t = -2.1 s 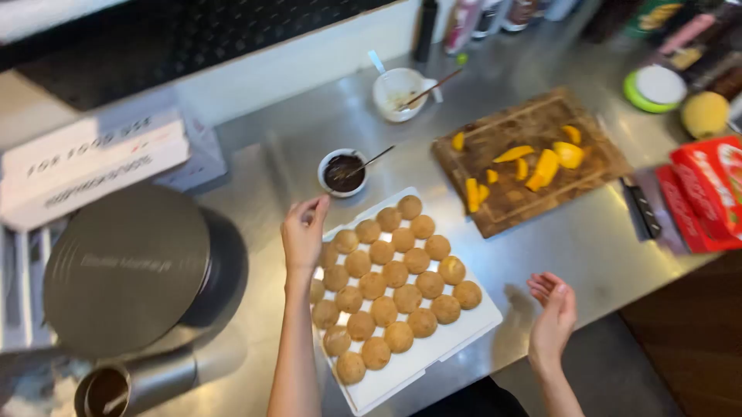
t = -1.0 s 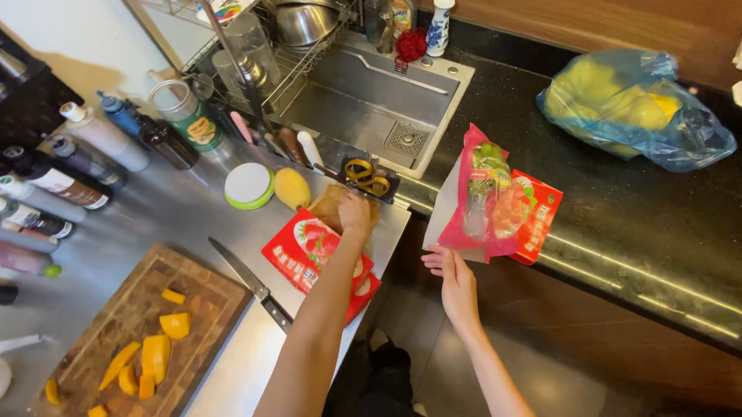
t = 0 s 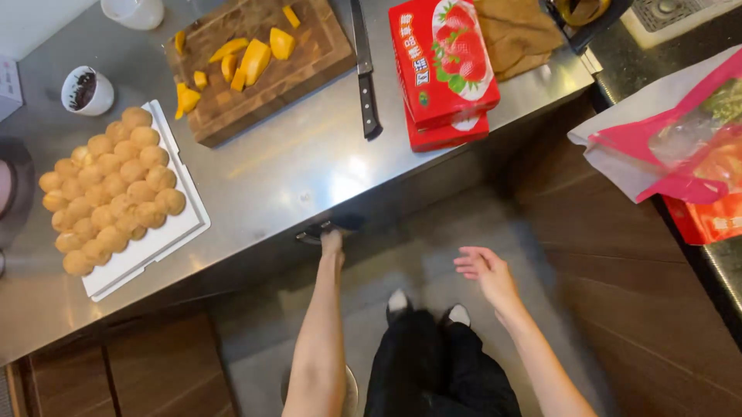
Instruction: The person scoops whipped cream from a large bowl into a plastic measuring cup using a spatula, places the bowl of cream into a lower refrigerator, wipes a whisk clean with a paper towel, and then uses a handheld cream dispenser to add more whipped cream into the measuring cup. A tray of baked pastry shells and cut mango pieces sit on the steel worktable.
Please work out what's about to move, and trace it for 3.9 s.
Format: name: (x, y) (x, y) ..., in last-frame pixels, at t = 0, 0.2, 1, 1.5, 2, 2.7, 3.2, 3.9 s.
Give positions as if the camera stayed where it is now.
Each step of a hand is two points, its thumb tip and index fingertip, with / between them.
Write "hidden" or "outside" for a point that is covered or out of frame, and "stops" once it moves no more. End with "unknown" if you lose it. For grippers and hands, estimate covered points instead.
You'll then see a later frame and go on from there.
stainless steel refrigerator door: (417, 199) (427, 194) (525, 230) stops
piping bag of cream: hidden hidden (385, 151) (415, 189) (420, 230) (359, 218) (297, 205) (297, 205)
steel bowl of yellowish cream: hidden hidden (402, 137) (402, 137) (402, 137) (402, 137) (403, 132) (442, 229)
left hand: (333, 229)/(336, 228) (343, 250)/(347, 240) (397, 165)/(366, 160) (405, 189)/(401, 185) (427, 249)/(426, 253) unknown
right hand: (475, 248)/(463, 245) (453, 254)/(444, 252) unknown

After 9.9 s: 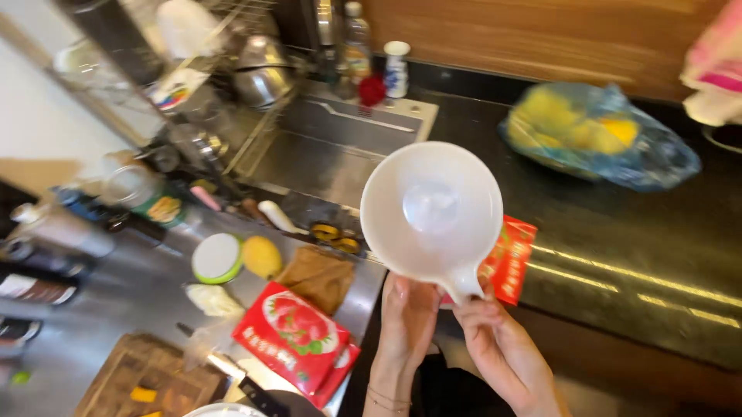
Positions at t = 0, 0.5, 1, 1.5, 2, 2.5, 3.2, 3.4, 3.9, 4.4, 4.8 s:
white plastic measuring cup: (431, 212) (560, 246) (613, 263) (673, 283) outside outside outside outside outside outside outside
white paper towel: hidden outside (662, 154) (718, 286) outside outside outside outside outside outside outside
left hand: (400, 283)/(422, 238) (567, 276)/(574, 269) unknown
right hand: (495, 299)/(488, 285) (733, 231)/(697, 220) (656, 173)/(656, 175) (668, 319)/(647, 289) outside outside outside outside outside outside outside

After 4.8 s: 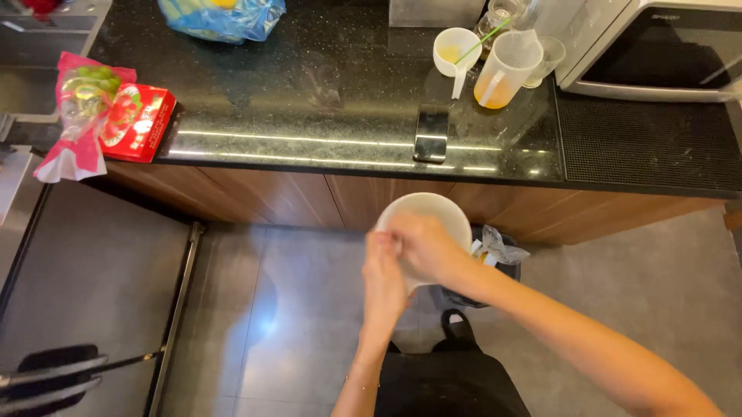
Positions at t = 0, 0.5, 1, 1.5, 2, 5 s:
white plastic measuring cup: (424, 235) (475, 225) (558, 279) (464, 297) (305, 326) outside
white paper towel: (460, 220) (540, 243) (543, 232) (503, 278) hidden hidden
left hand: (383, 234)/(377, 219) (458, 230)/(469, 237) (547, 269)/(555, 278) (458, 307)/(452, 310) (317, 350)/(320, 343) outside
right hand: (400, 255)/(394, 249) (529, 260)/(533, 250) (556, 233)/(521, 239) (502, 264)/(496, 276) (357, 263)/(345, 270) unknown

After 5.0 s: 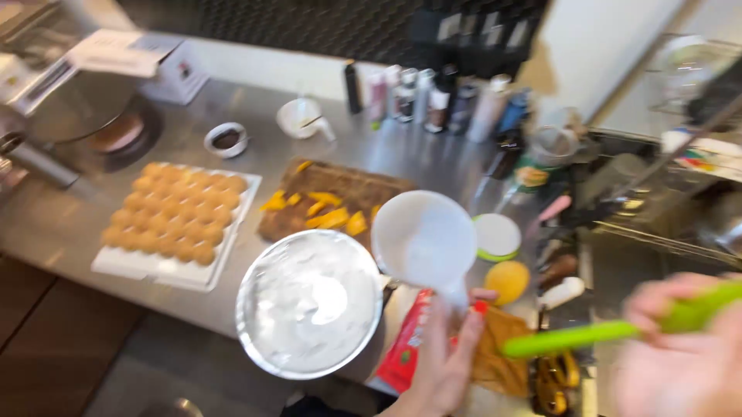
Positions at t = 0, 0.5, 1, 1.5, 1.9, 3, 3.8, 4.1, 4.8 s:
white plastic measuring cup: (424, 240) (201, 253) (113, 213) (172, 243) (232, 296) (222, 292) (222, 292) (222, 292) (235, 292)
green silicone spatula: hidden (217, 343) (62, 401) (179, 412) (343, 407) (395, 365) (270, 301) (278, 318) (267, 324)
left hand: (473, 316)/(475, 301) (184, 286)/(210, 298) (74, 233)/(102, 242) (122, 265)/(140, 288) (204, 322)/(214, 333) (213, 313)/(224, 316) (233, 318)/(249, 310) (232, 328)/(251, 311) (218, 332)/(207, 318)

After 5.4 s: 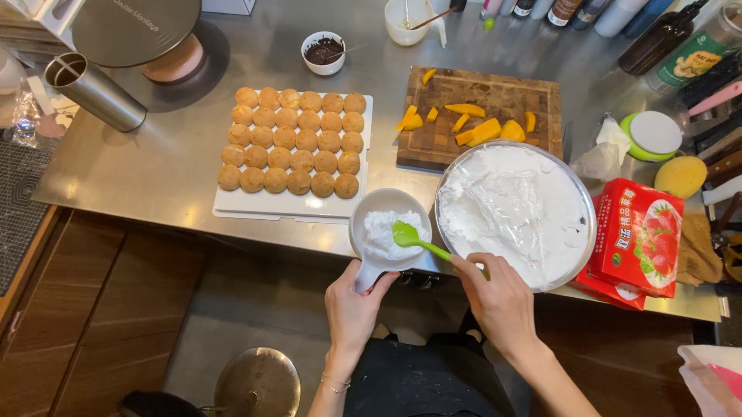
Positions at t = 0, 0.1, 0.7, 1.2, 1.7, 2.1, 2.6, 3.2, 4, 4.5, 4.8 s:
white plastic measuring cup: (390, 229) (392, 232) (388, 231) (388, 230) (387, 231) (396, 242) (398, 254) (396, 269) (347, 236) (377, 247) (308, 252)
green silicone spatula: (431, 248) (432, 252) (516, 256) (513, 273) (526, 258) (436, 251) (446, 236) (402, 261) (430, 259) (426, 252) (459, 281)
left hand: (396, 273)/(374, 273) (397, 274)/(371, 284) (394, 266)/(377, 263) (466, 287)/(459, 261) (390, 273)/(365, 265) (397, 285)/(376, 290) (397, 303)/(374, 301) (385, 313)/(368, 296) (362, 282)/(351, 293) (381, 294)/(373, 300) (329, 292)/(318, 316)
right hand: (463, 275)/(459, 255) (476, 285)/(460, 258) (551, 286)/(555, 271) (532, 279)/(532, 276) (551, 279)/(545, 267) (470, 276)/(464, 254) (493, 265)/(475, 239) (455, 260)/(424, 237) (472, 271)/(465, 309) (484, 274)/(461, 245) (499, 307)/(496, 276)

